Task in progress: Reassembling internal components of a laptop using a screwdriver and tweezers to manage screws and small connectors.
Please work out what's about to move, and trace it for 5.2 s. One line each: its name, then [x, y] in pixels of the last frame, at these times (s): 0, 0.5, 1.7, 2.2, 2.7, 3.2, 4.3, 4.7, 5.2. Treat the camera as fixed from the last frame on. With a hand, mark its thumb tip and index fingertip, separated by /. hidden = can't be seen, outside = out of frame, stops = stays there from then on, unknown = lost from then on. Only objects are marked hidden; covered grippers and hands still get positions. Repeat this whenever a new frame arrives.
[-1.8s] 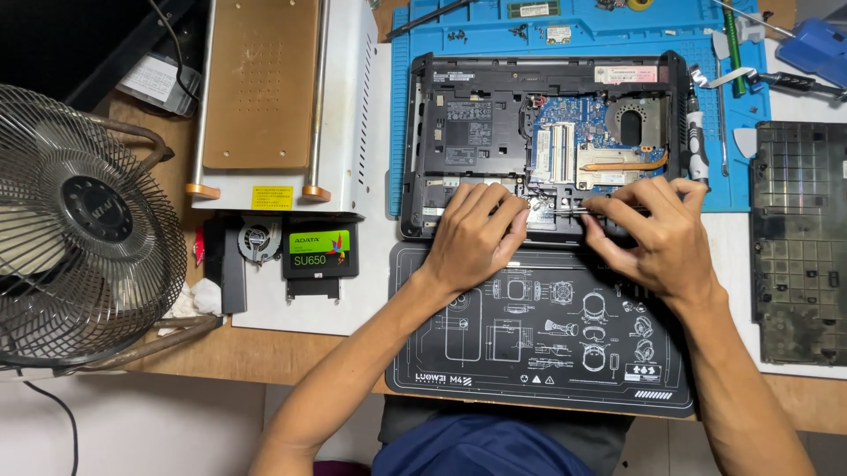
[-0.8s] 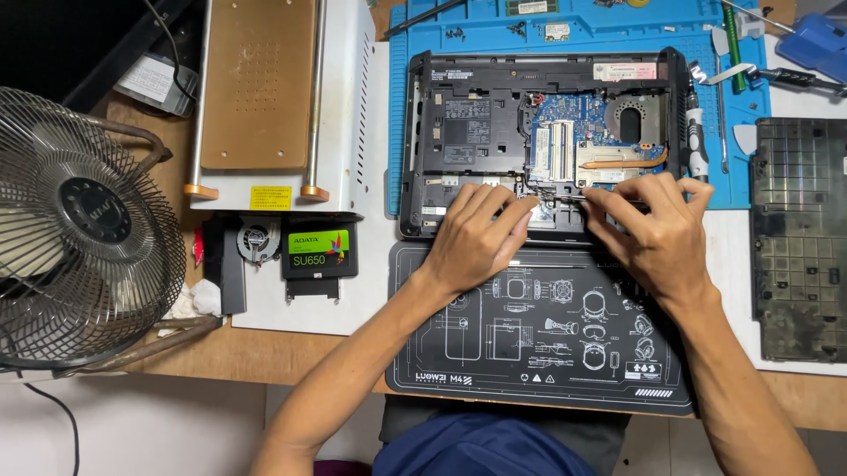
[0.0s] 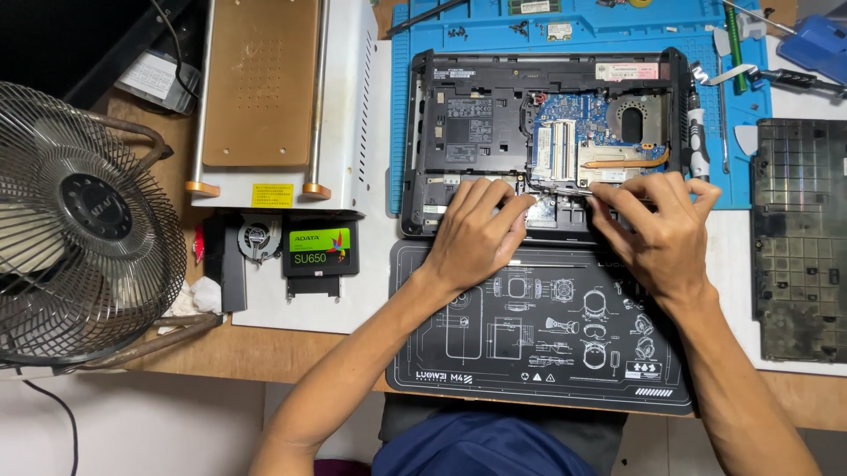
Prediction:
metal tweezers: [585, 192] [581, 199] [575, 199] [598, 182] [677, 172] [677, 212] [606, 213] [593, 221] [583, 224]
left hand: [521, 213]/[528, 201] [536, 217]/[526, 207] [525, 201]/[520, 198] [511, 192]/[509, 188] [512, 192]/[510, 189] [514, 192]/[512, 189] stops
right hand: [591, 200]/[598, 188] [585, 205]/[591, 197] [581, 204]/[585, 188] [611, 190]/[614, 175] [664, 187]/[652, 195] [662, 199]/[683, 190] [587, 216]/[601, 204] [579, 213]/[582, 214] [570, 215]/[565, 219]

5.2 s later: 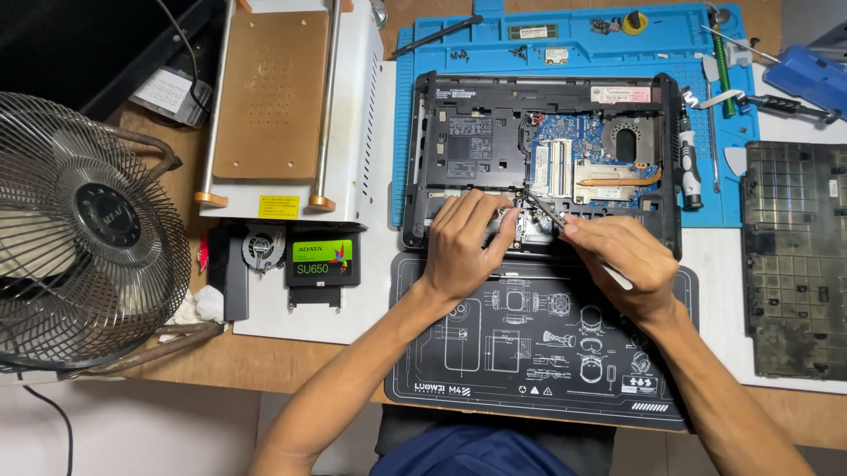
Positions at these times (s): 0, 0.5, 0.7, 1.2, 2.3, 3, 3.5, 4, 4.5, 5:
metal tweezers: [577, 239] [575, 233] [572, 237] [601, 214] [576, 202] [580, 215] [578, 218] [563, 216] stops
thin black cable: [519, 192] [517, 187] [517, 190] [513, 188] [512, 186] [512, 183] [514, 182] [515, 177] stops
left hand: [516, 212]/[510, 209] [517, 213]/[508, 210] [517, 211]/[507, 209] [505, 206]/[503, 203] [498, 196]/[496, 201] [489, 190]/[489, 196] [490, 192]/[489, 199] [495, 194]/[490, 199] stops
right hand: [565, 231]/[560, 235] [566, 225]/[559, 228] [563, 228]/[558, 230] [582, 210]/[595, 202] [569, 192]/[564, 193] [565, 202]/[565, 205] [560, 210]/[564, 213] [572, 215]/[554, 213] [567, 216]/[549, 214] [569, 216]/[548, 210]

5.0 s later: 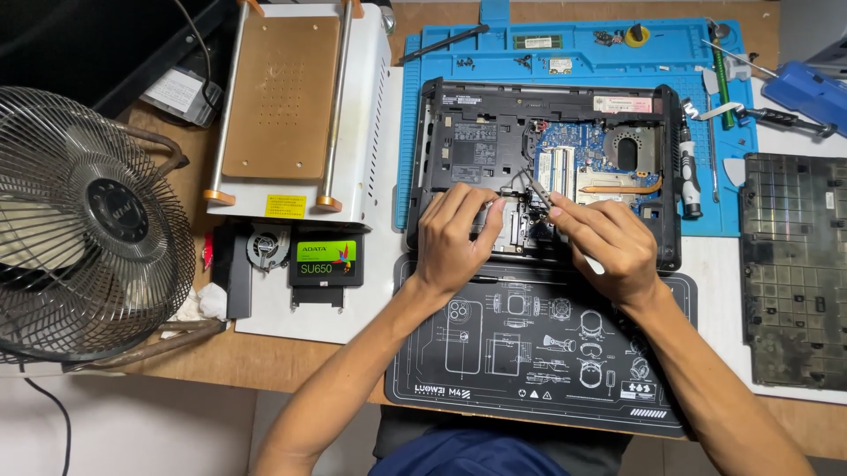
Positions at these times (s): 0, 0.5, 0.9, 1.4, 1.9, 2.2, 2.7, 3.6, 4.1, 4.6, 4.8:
metal tweezers: [561, 219] [561, 221] [573, 218] [576, 209] [561, 194] [558, 191] [553, 182] [569, 170] [564, 185] [577, 216] [576, 219]
thin black cable: [517, 176] [517, 176] [519, 171] [516, 165] [518, 169] [519, 171] [514, 161] [522, 151] [499, 160] stops
left hand: [502, 201]/[497, 206] [505, 203]/[497, 204] [499, 201]/[495, 203] [492, 199]/[492, 201] [496, 202]/[495, 204] [499, 203]/[498, 205] [509, 211]/[507, 205] [513, 216]/[514, 208] [514, 218]/[514, 214] stops
right hand: [572, 222]/[551, 216] [573, 221]/[552, 220] [566, 210]/[554, 209] [567, 205]/[563, 205] [562, 199]/[555, 197] [556, 191]/[547, 189] [554, 185]/[543, 185] [569, 170]/[559, 168] [558, 182]/[555, 178] [562, 214]/[558, 198] [562, 214]/[553, 203]

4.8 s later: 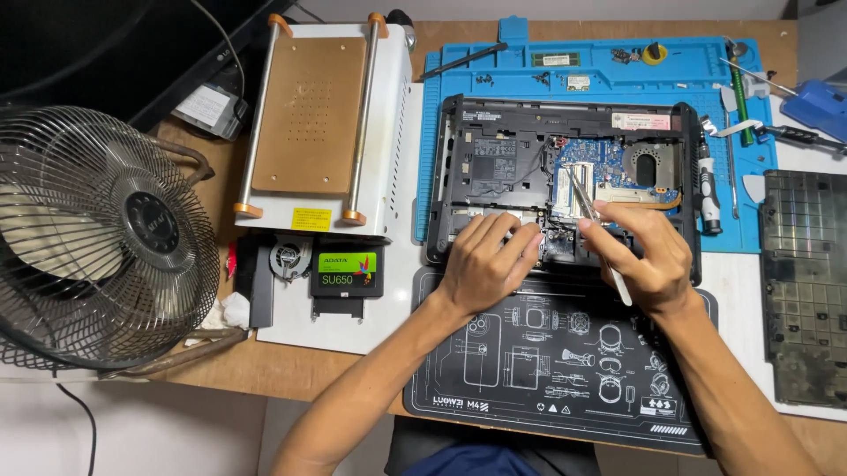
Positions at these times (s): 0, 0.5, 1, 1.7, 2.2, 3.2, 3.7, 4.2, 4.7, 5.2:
metal tweezers: [600, 235] [603, 218] [592, 226] [604, 231] [598, 231] [609, 243] [622, 244] [624, 244] [632, 253] [620, 262]
right hand: [585, 230]/[576, 219] [589, 210]/[583, 203] [583, 217]/[573, 216] [594, 227]/[588, 213] [594, 224]/[579, 219] [592, 229]/[582, 224] [602, 235]/[612, 232] [601, 236]/[612, 232] [612, 246]/[614, 242] [597, 259]/[597, 250]

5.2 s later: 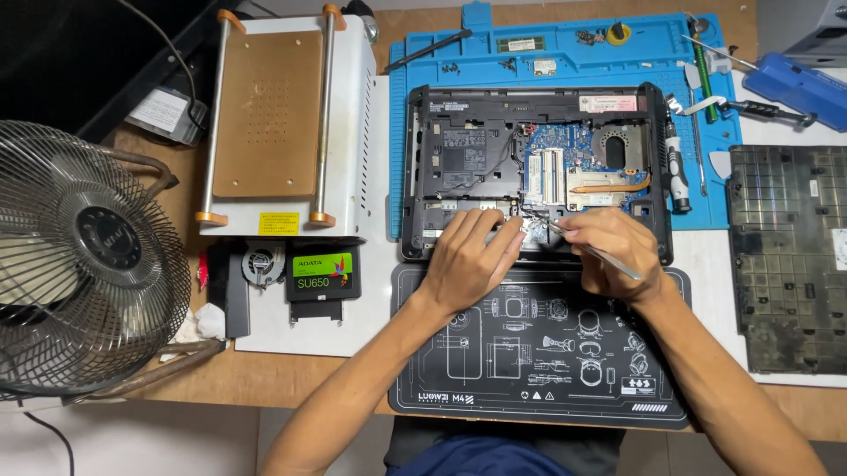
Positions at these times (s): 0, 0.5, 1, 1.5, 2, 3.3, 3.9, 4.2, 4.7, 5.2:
metal tweezers: [590, 249] [575, 261] [566, 270] [569, 248] [566, 240] [570, 243] [565, 248] [570, 245] [564, 249] [568, 243]
left hand: [520, 233]/[519, 222] [519, 231]/[515, 218] [510, 226]/[512, 218] [501, 218]/[500, 216] [496, 216]/[496, 218] stops
right hand: [568, 247]/[568, 238] [556, 254]/[554, 251] [549, 264]/[547, 261] [554, 237]/[552, 238] [551, 231]/[550, 231] [550, 236]/[552, 235] [546, 238]/[546, 240] [550, 237]/[554, 237] [544, 241]/[545, 240] [548, 237]/[553, 237]

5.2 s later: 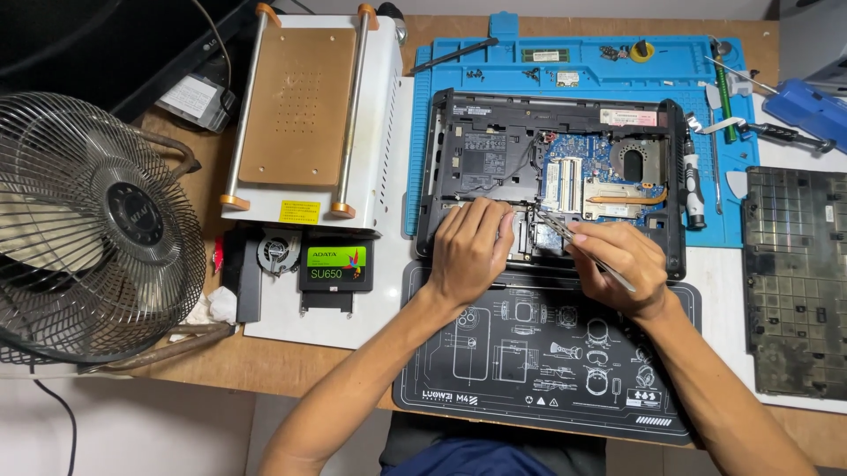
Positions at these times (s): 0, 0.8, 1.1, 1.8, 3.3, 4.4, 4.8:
metal tweezers: [584, 249] [584, 252] [583, 254] [584, 255] [570, 246] [560, 254] [555, 255]
left hand: [509, 215]/[507, 218] [510, 215]/[508, 217] [508, 214]/[508, 217] [507, 214]/[506, 216] [511, 216]/[512, 200] [506, 210]/[506, 205] [512, 211]/[506, 207]
right hand: [564, 241]/[569, 242] [565, 242]/[570, 243] [563, 242]/[568, 243] [568, 246]/[569, 250] [580, 253]/[560, 251] [566, 254]/[547, 252] [565, 265]/[545, 257]

